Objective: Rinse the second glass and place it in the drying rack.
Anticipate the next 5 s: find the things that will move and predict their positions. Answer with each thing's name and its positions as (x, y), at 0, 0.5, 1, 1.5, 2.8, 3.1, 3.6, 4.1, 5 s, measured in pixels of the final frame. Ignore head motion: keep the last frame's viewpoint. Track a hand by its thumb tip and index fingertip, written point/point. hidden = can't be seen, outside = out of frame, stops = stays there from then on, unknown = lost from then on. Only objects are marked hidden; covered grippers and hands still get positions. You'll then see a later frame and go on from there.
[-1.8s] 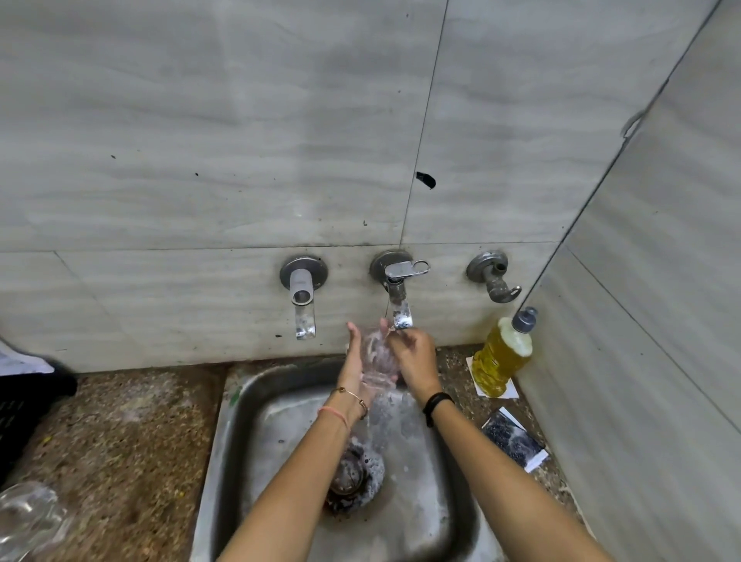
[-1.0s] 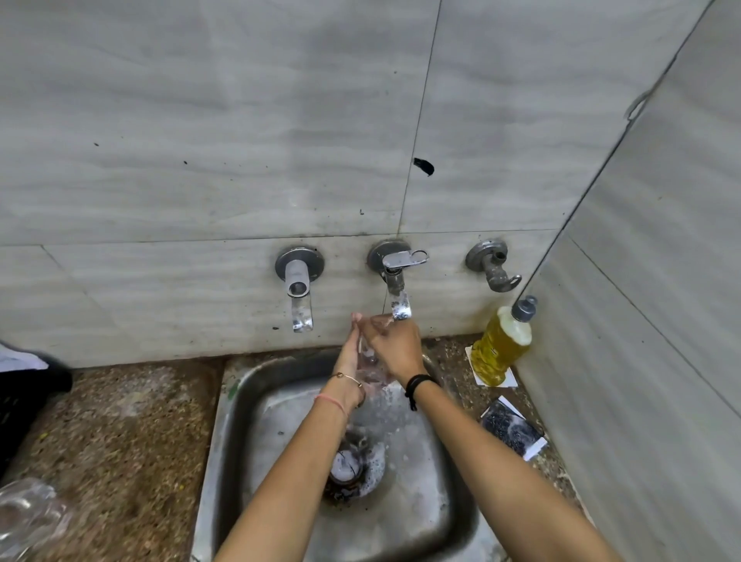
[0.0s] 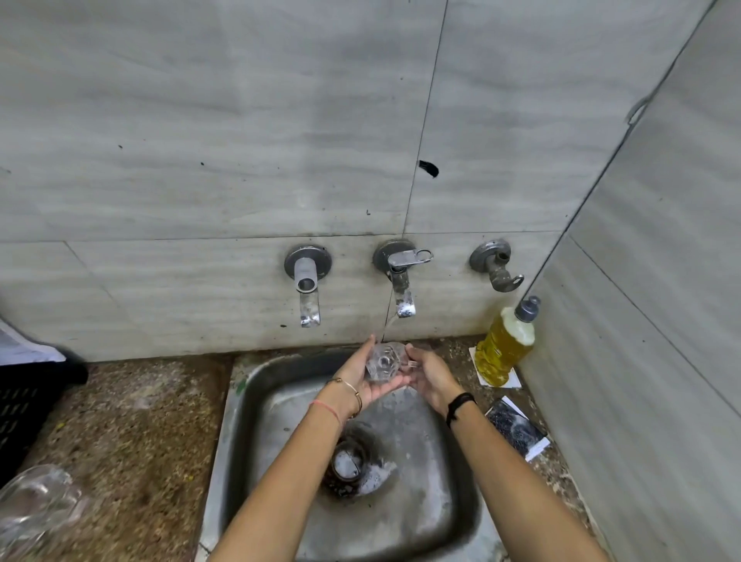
clear glass cup: (388, 360) (376, 347) (367, 344) (381, 333) (374, 331) (374, 326) (370, 330) (368, 367) (375, 340)
left hand: (381, 335)/(398, 361) (357, 343)/(360, 329) (339, 318)/(373, 347) (368, 322)/(381, 334) (369, 305)/(385, 318) (363, 303)/(382, 309) (355, 320)/(380, 328) (360, 357)/(382, 371) (366, 324)/(384, 332)
right hand: (407, 350)/(400, 357) (394, 336)/(381, 337) (375, 335)/(364, 339) (375, 349)/(363, 336) (378, 358)/(368, 332) (371, 353)/(363, 332) (362, 354)/(363, 345) (371, 329)/(367, 352) (389, 366)/(378, 336)

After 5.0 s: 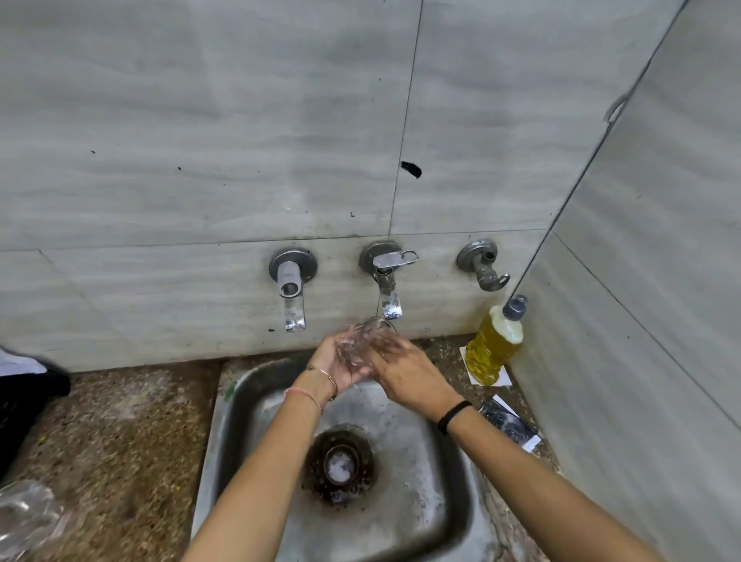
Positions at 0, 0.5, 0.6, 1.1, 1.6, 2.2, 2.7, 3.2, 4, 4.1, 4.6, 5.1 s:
clear glass cup: (364, 343) (366, 327) (363, 333) (365, 323) (364, 333) (370, 335) (363, 338) (368, 337) (373, 339) (363, 338) (376, 352) (356, 355)
left hand: (354, 327)/(372, 335) (357, 311)/(370, 327) (356, 304)/(373, 327) (351, 320)/(370, 325) (352, 312)/(372, 322) (358, 330)/(366, 327) (353, 329)/(379, 336) (356, 339)/(368, 344) (358, 341)/(371, 346) (355, 336)/(375, 341) (338, 312)/(393, 325) (349, 327)/(372, 333)
right hand: (378, 369)/(366, 339) (358, 357)/(349, 331) (365, 362)/(354, 331) (356, 345)/(347, 333) (366, 365)/(358, 339) (361, 356)/(360, 335) (375, 372)/(355, 344) (367, 367)/(361, 350) (348, 357)/(349, 340) (357, 372)/(346, 343) (378, 319)/(380, 342) (362, 326)/(354, 339)

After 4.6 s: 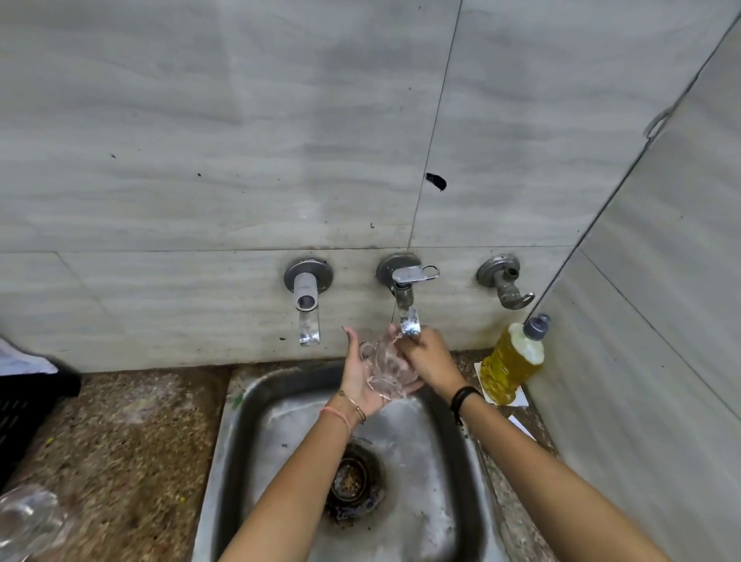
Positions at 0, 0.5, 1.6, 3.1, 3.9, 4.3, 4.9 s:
clear glass cup: (390, 367) (370, 370) (373, 362) (382, 368) (368, 369) (384, 347) (380, 342)
left hand: (352, 325)/(409, 340) (363, 340)/(387, 347) (348, 316)/(396, 334) (371, 365)/(379, 350) (356, 336)/(377, 352) (370, 335)/(383, 342) (373, 325)/(392, 336)
right hand: (394, 333)/(396, 358) (377, 340)/(368, 353) (369, 326)/(378, 354) (405, 365)/(392, 370) (367, 359)/(359, 358) (368, 359)/(367, 343) (376, 365)/(374, 338)

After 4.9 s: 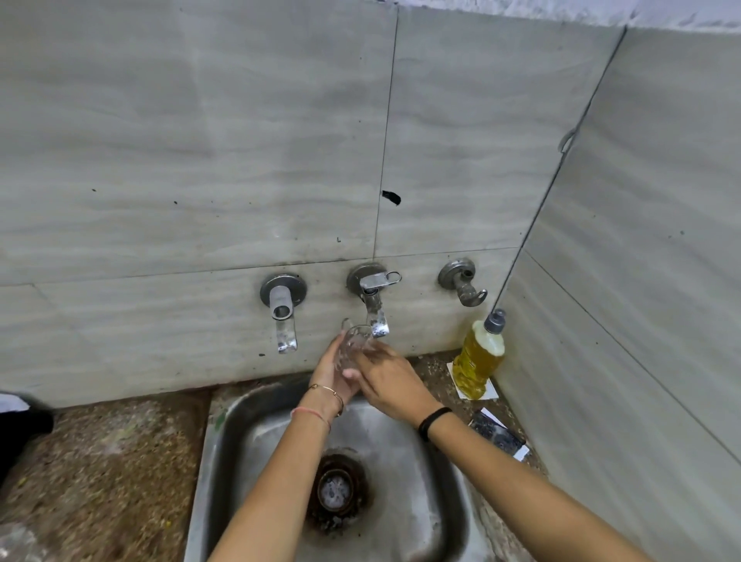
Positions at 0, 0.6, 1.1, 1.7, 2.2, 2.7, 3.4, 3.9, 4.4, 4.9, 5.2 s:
clear glass cup: (354, 346) (367, 351) (367, 364) (363, 359) (347, 397) (351, 415) (345, 403) (325, 437) (241, 437) outside hidden
left hand: (347, 331)/(366, 340) (347, 328)/(373, 343) (348, 344)/(377, 363) (339, 338)/(367, 352) (353, 354)/(334, 384) (355, 389)/(327, 397) (365, 420)/(358, 400) (352, 449)/(324, 408) (263, 459)/(243, 413) outside unknown
right hand: (351, 367)/(348, 343) (359, 373)/(359, 352) (418, 300)/(405, 304) (380, 290)/(381, 297) (364, 426)/(354, 420) (346, 458)/(341, 402) (350, 439)/(344, 392) (357, 434)/(352, 425) (276, 414)/(274, 420) outside outside

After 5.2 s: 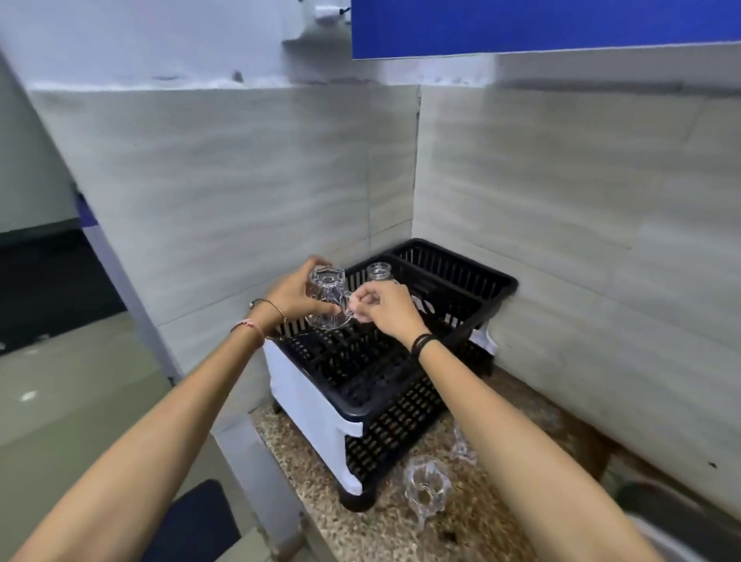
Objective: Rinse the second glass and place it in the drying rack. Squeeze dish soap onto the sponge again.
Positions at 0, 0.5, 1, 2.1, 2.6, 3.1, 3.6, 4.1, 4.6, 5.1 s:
clear glass cup: (329, 298) (306, 319) (309, 327) hidden hidden hidden hidden hidden hidden hidden
left hand: (338, 315)/(330, 269) (311, 337)/(304, 296) (311, 338)/(301, 302) (708, 437)/(716, 448) outside outside outside outside outside outside
right hand: (356, 309)/(353, 311) (317, 329)/(324, 332) (319, 329)/(326, 332) outside outside outside outside outside outside outside

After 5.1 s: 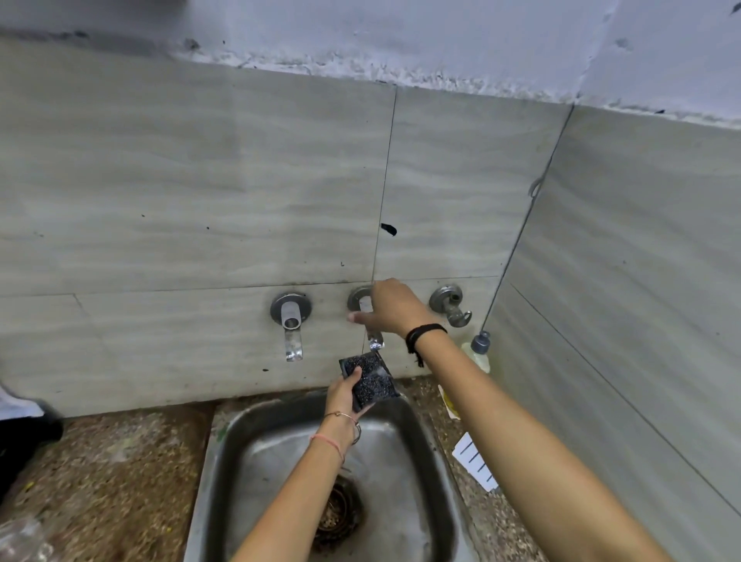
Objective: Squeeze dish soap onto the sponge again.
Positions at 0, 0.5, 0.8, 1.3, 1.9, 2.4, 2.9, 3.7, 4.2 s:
black scrub sponge: (369, 379) (368, 381) (360, 382) (345, 382) (340, 367) (372, 384) (356, 390) (353, 381) (362, 380)
left hand: (363, 372)/(365, 372) (362, 374)/(363, 378) (354, 376)/(358, 380) (342, 377)/(345, 380) (337, 366)/(336, 360) (361, 385)/(368, 382) (345, 388)/(354, 385) (342, 378)/(349, 375) (353, 377)/(359, 376)
right hand: (352, 308)/(372, 318) (384, 300)/(378, 302) (381, 304)/(371, 299) (381, 306)/(375, 301) (382, 305)/(377, 301) (380, 306)/(374, 299) (380, 305)/(378, 296) (381, 316)/(392, 317) (365, 325)/(372, 306)

